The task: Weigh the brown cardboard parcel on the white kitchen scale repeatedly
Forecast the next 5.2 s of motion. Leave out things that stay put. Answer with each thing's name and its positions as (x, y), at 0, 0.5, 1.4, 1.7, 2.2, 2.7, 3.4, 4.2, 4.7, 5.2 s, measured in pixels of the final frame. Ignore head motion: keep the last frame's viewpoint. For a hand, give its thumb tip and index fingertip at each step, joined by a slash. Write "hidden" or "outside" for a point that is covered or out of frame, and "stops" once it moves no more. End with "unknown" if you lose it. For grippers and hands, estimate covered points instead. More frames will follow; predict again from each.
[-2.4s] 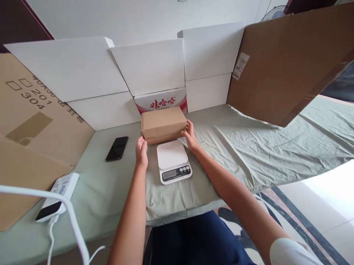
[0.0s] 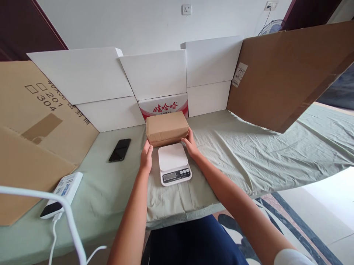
brown cardboard parcel: (168, 128) (168, 136) (172, 144) (171, 145) (171, 145) (172, 145) (172, 142) (168, 131) stops
left hand: (152, 144)/(150, 136) (147, 164)/(143, 150) (149, 177)/(145, 162) stops
right hand: (182, 138)/(184, 126) (188, 154)/(193, 137) (192, 160)/(195, 143) (192, 160)/(196, 143) (192, 159)/(196, 143) (195, 157)/(199, 141) (194, 154)/(201, 135) (182, 135)/(186, 124) (185, 135)/(191, 123) (182, 138)/(187, 124)

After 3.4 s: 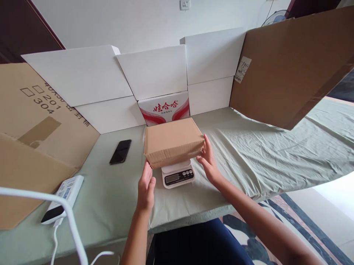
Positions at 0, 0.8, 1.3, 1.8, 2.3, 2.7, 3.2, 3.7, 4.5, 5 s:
brown cardboard parcel: (174, 142) (169, 130) (169, 130) (169, 130) (170, 140) (171, 144) (171, 145) (171, 145) (167, 118) (169, 129)
left hand: (153, 175)/(147, 157) (155, 144)/(154, 138) (142, 143)/(141, 138) (154, 144)/(154, 136) (145, 174)/(145, 158) (147, 179)/(146, 163) (146, 177)/(145, 162) (145, 178)/(140, 161) (143, 146)/(144, 135) (152, 143)/(153, 138)
right hand: (197, 154)/(204, 134) (184, 135)/(188, 123) (187, 135)/(193, 122) (183, 137)/(189, 122) (194, 157)/(199, 136) (196, 159)/(200, 138) (196, 158)/(199, 139) (200, 155)/(205, 137) (191, 130)/(195, 114) (185, 132)/(188, 122)

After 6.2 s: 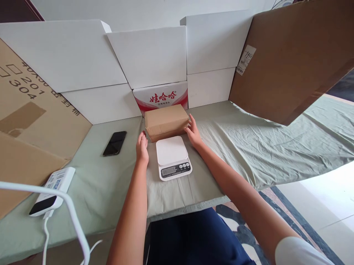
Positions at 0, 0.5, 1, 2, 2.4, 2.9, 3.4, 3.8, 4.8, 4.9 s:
brown cardboard parcel: (166, 122) (166, 123) (167, 118) (169, 137) (169, 137) (169, 137) (167, 108) (167, 120) stops
left hand: (142, 135)/(144, 130) (145, 135)/(146, 131) (147, 136)/(147, 128) (142, 170)/(142, 154) (143, 169)/(142, 154) (138, 169)/(135, 154) (146, 135)/(141, 123) (149, 133)/(148, 128) (138, 134)/(135, 129) (139, 134)/(136, 129)
right hand: (183, 127)/(189, 114) (183, 127)/(188, 115) (184, 128)/(191, 112) (194, 151)/(199, 131) (194, 150)/(198, 131) (206, 140)/(212, 124) (193, 116)/(198, 99) (184, 126)/(188, 113) stops

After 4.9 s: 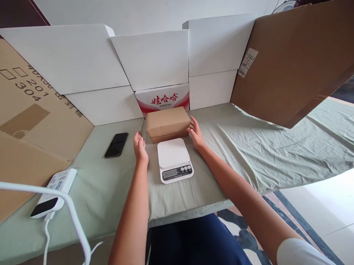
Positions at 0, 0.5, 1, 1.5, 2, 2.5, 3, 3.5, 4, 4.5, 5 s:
brown cardboard parcel: (168, 124) (168, 125) (168, 125) (168, 124) (167, 123) (170, 125) (171, 138) stops
left hand: (141, 136)/(138, 131) (148, 136)/(148, 131) (148, 136)/(149, 131) (148, 136)/(149, 132) (148, 137)/(148, 132) (150, 154)/(143, 141) (147, 165)/(143, 153) (146, 167)/(142, 155) stops
right hand: (187, 128)/(191, 117) (186, 129)/(188, 117) (186, 130)/(188, 117) (185, 130)/(188, 116) (185, 131)/(188, 116) (194, 141)/(200, 121) (196, 151)/(200, 130) (196, 151)/(198, 132) (197, 152)/(198, 132) (197, 152)/(198, 132) (201, 150)/(203, 130)

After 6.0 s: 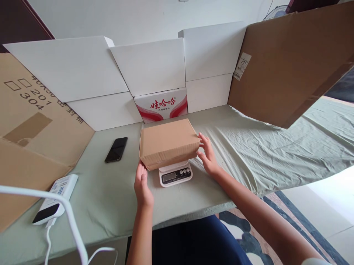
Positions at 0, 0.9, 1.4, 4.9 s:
brown cardboard parcel: (169, 144) (169, 144) (169, 144) (165, 125)
left hand: (143, 171)/(140, 159) (142, 171)/(141, 160) (143, 172)/(142, 160) (146, 143)/(146, 138)
right hand: (198, 151)/(198, 133) (198, 151)/(196, 134) (197, 150)/(196, 133) (183, 135)/(187, 119)

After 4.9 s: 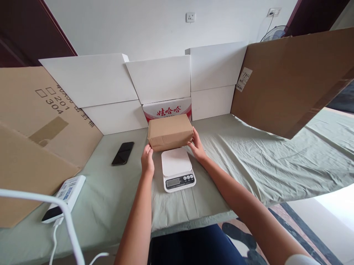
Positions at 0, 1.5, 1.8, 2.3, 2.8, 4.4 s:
brown cardboard parcel: (170, 132) (174, 149) (174, 149) (174, 149) (174, 149) (170, 135)
left hand: (152, 148)/(152, 143) (150, 175)/(149, 164) (150, 175)/(149, 164) (149, 175)/(148, 164) (149, 175)/(147, 164) (152, 147)/(153, 144)
right hand: (187, 142)/(192, 127) (199, 157)/(200, 143) (199, 157)/(200, 144) (200, 157)/(201, 142) (200, 157)/(200, 142) (186, 138)/(189, 127)

